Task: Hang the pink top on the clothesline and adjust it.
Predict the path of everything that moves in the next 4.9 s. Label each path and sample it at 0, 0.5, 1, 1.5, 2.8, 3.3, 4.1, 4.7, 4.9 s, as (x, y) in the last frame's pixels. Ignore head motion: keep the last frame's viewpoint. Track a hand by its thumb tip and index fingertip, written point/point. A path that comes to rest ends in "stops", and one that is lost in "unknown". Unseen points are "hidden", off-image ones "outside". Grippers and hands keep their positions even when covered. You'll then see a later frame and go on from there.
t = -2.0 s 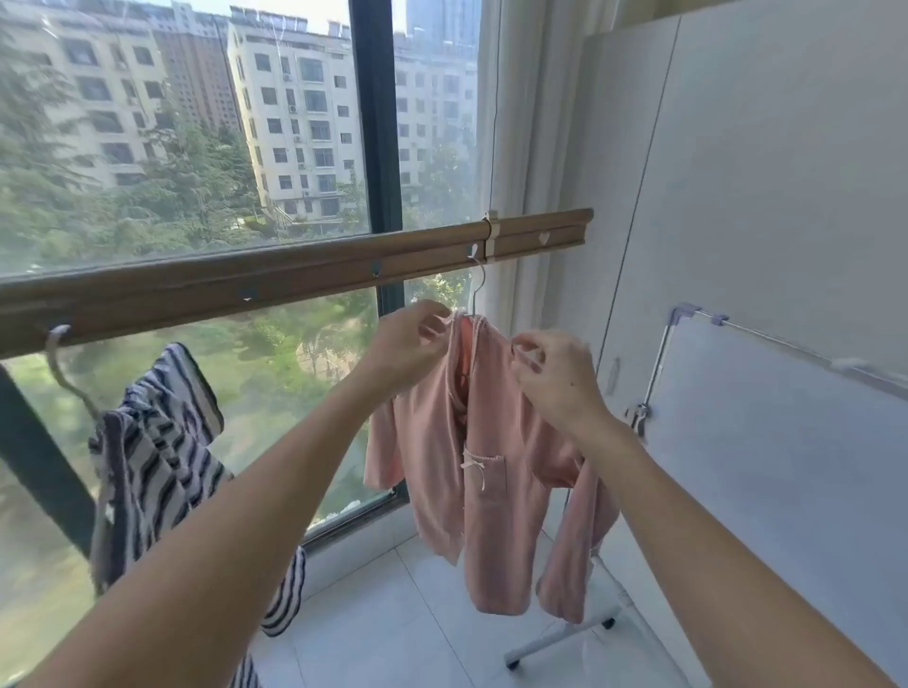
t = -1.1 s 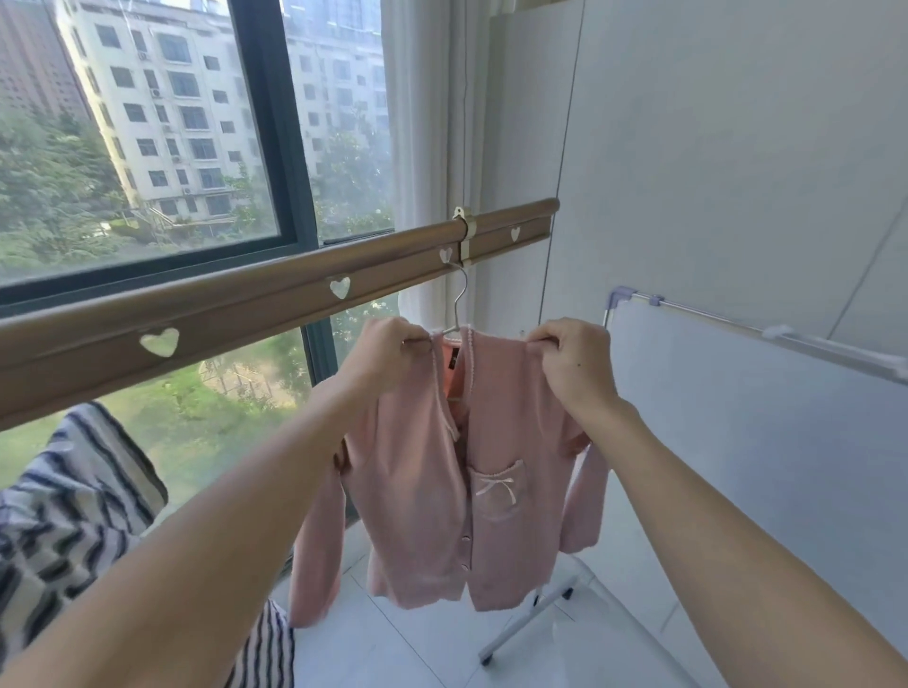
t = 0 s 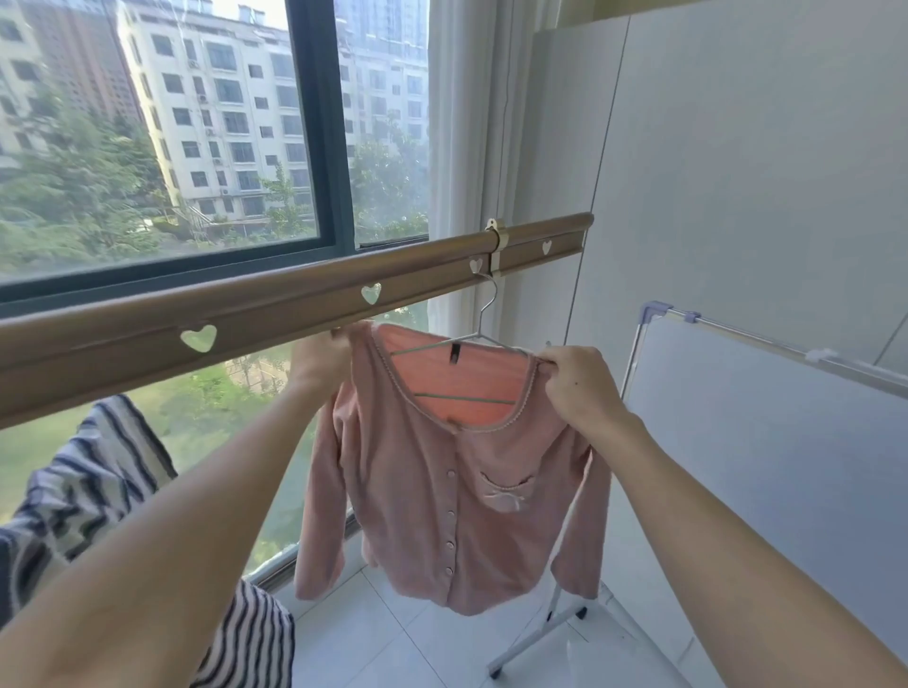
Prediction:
pink buttoned top on hanger: (454, 475) (463, 480) (471, 468) (488, 475) (484, 486) (491, 484) (470, 487) (477, 497) (475, 495)
left hand: (355, 326)/(359, 336) (356, 426)/(333, 418) (271, 385)/(291, 375) (374, 367)/(379, 343) (463, 341)/(465, 332) (508, 327)/(506, 346) (494, 328)/(486, 347) (421, 346)/(422, 346) (410, 366)/(407, 363)
right hand: (555, 378)/(535, 382) (565, 376)/(536, 358) (582, 372)/(559, 363) (581, 366)/(564, 358) (577, 376)/(559, 365) (673, 441)/(651, 442) (578, 399)/(563, 385) (579, 387)/(565, 389) (573, 384)/(549, 362)

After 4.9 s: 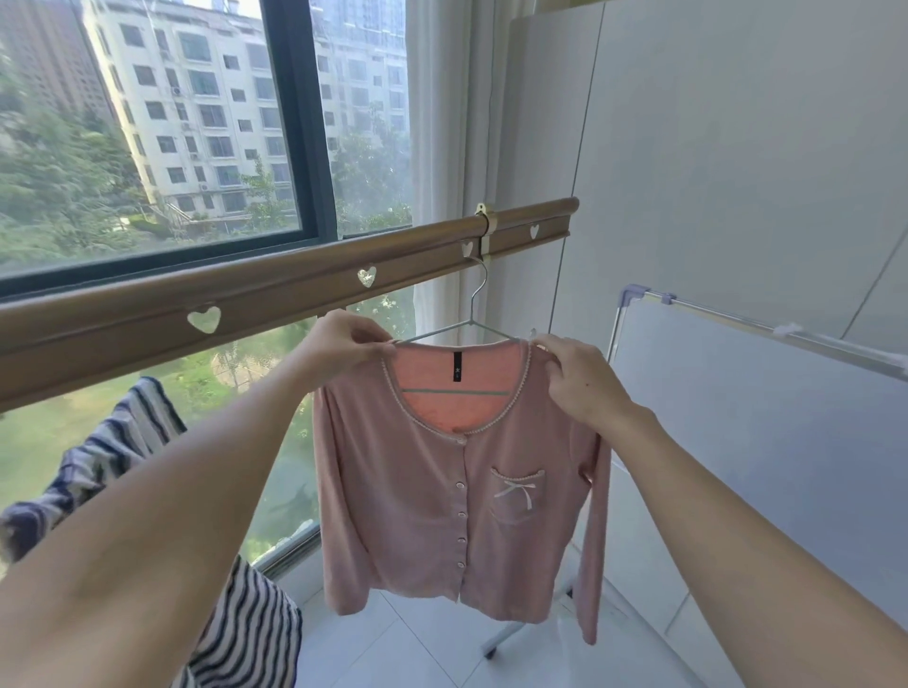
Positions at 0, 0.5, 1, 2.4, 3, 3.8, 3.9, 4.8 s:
pink buttoned top on hanger: (461, 475) (448, 463) (454, 458) (457, 482) (484, 473) (460, 485) (460, 484) (458, 454)
left hand: (394, 352)/(391, 349) (384, 325)/(373, 335) (411, 294)/(399, 300) (327, 356)/(351, 350) (406, 363)/(407, 357) (409, 355)/(406, 350) (408, 354)/(405, 349) (388, 330)/(380, 308)
right hand: (554, 366)/(530, 345) (557, 365)/(516, 334) (568, 376)/(527, 339) (583, 388)/(538, 351) (585, 374)/(545, 350) (561, 381)/(557, 390) (554, 380)/(553, 388) (489, 334)/(468, 319)

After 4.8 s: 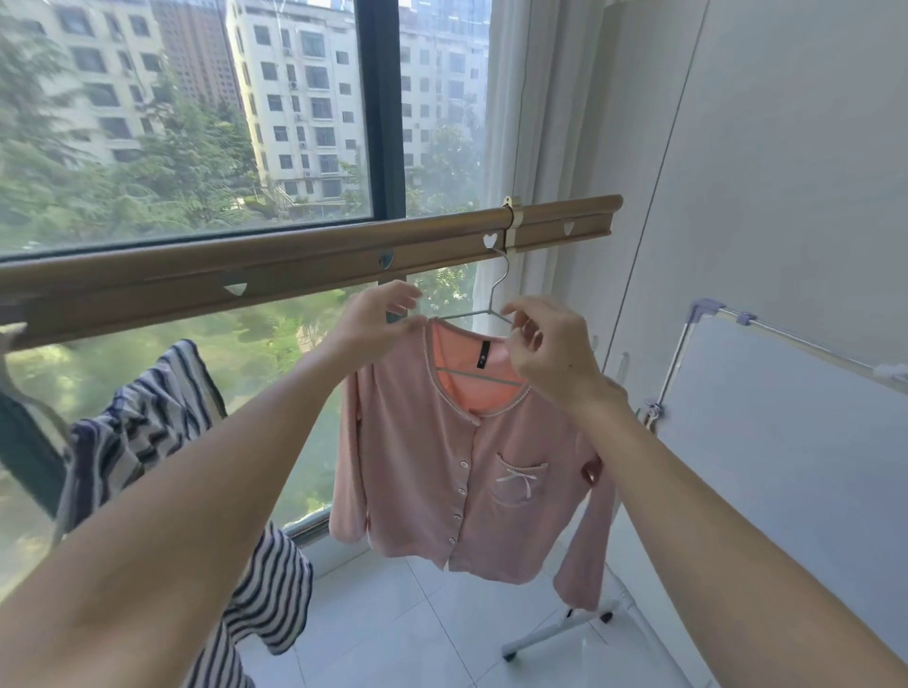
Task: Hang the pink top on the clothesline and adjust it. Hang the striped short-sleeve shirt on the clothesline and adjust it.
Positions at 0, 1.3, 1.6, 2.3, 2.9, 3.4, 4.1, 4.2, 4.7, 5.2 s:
pink buttoned top on hanger: (471, 451) outside stops
striped short-sleeve shirt on hanger: (248, 567) outside outside (53, 660) outside outside outside outside outside outside
left hand: (424, 320)/(421, 297) outside outside (51, 443)/(90, 418) (30, 464)/(76, 438) outside/(21, 457) outside outside outside/(3, 478) outside
right hand: (522, 335)/(502, 317) (19, 568)/(76, 467) (166, 505)/(121, 460) (304, 537)/(280, 503) (255, 527)/(237, 516) (209, 510)/(201, 497) (213, 511)/(205, 504) (225, 517)/(210, 513) (213, 522)/(208, 513) (229, 518)/(236, 503)

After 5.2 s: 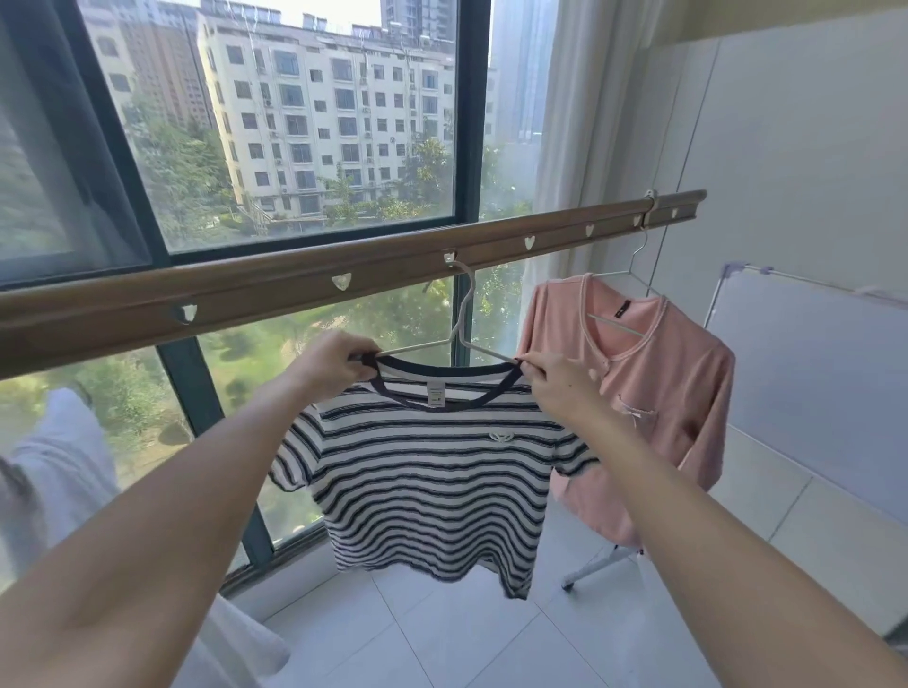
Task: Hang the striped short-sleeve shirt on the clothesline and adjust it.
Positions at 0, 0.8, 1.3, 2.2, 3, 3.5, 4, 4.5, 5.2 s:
striped short-sleeve shirt on hanger: (434, 471) (442, 484) (421, 484) (417, 475) (440, 462) (430, 473) (431, 475) (428, 463) (440, 486)
left hand: (371, 373)/(382, 363) (371, 381)/(365, 381) (354, 382)/(360, 367) (243, 421)/(257, 417) (364, 354)/(374, 350) (349, 373)/(347, 361) (229, 430)/(252, 424) (302, 373)/(303, 385) (295, 428)/(302, 398)
right hand: (529, 361)/(516, 362) (617, 414)/(608, 411) (500, 376)/(492, 346) (515, 361)/(496, 361) (519, 361)/(512, 357) (518, 355)/(508, 353) (521, 359)/(504, 358) (523, 364)/(508, 364) (529, 359)/(517, 363)

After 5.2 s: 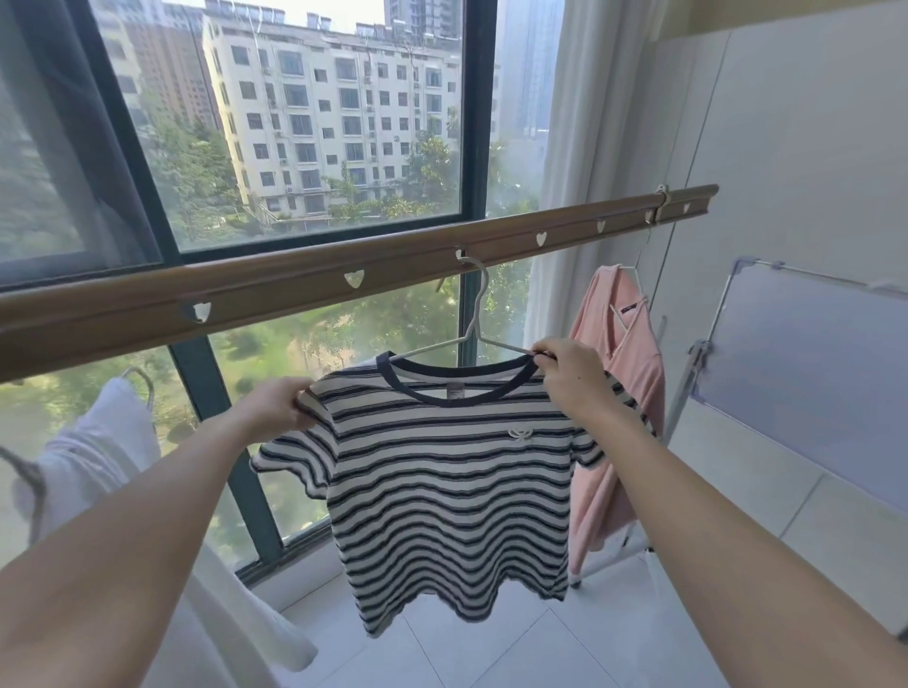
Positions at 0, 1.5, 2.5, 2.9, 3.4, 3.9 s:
striped short-sleeve shirt on hanger: (451, 482) (432, 469) (479, 429) (495, 403) (490, 411) (494, 419)
left hand: (307, 425)/(314, 395) (419, 254)/(429, 216) (349, 265)/(360, 229) (336, 263)/(351, 234) (332, 264)/(348, 233) (356, 274)/(372, 210)
right hand: (540, 355)/(528, 359) (442, 300)/(441, 300) (506, 266)/(505, 268) (498, 254)/(495, 255) (489, 277)/(488, 273) (445, 285)/(447, 270)

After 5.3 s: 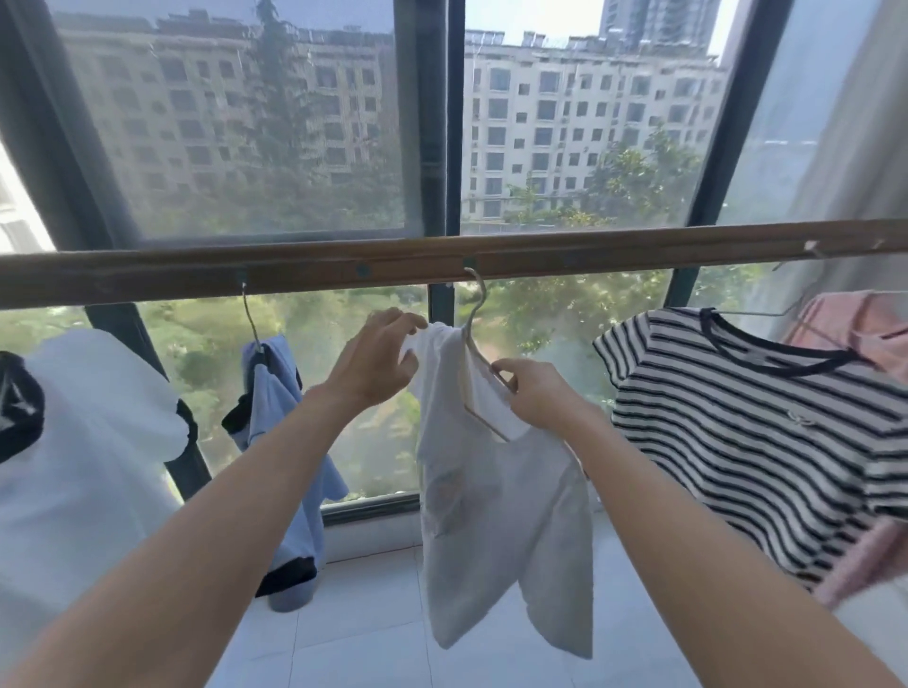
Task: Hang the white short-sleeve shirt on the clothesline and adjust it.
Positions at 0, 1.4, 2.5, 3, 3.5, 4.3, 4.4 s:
white short-sleeve shirt on hanger: (497, 489) (462, 490) (453, 485) (452, 481) (480, 496) (469, 490) (468, 491)
left hand: (408, 350)/(420, 325) (448, 341)/(452, 345) (395, 357)/(405, 349) (376, 327)/(387, 333) (373, 364)/(378, 372) (428, 349)/(437, 361) (427, 350)/(437, 359)
right hand: (517, 386)/(489, 369) (521, 378)/(512, 379) (550, 378)/(550, 399) (567, 384)/(552, 396) (590, 380)/(568, 382) (592, 412)/(587, 426) (577, 407)/(569, 421)

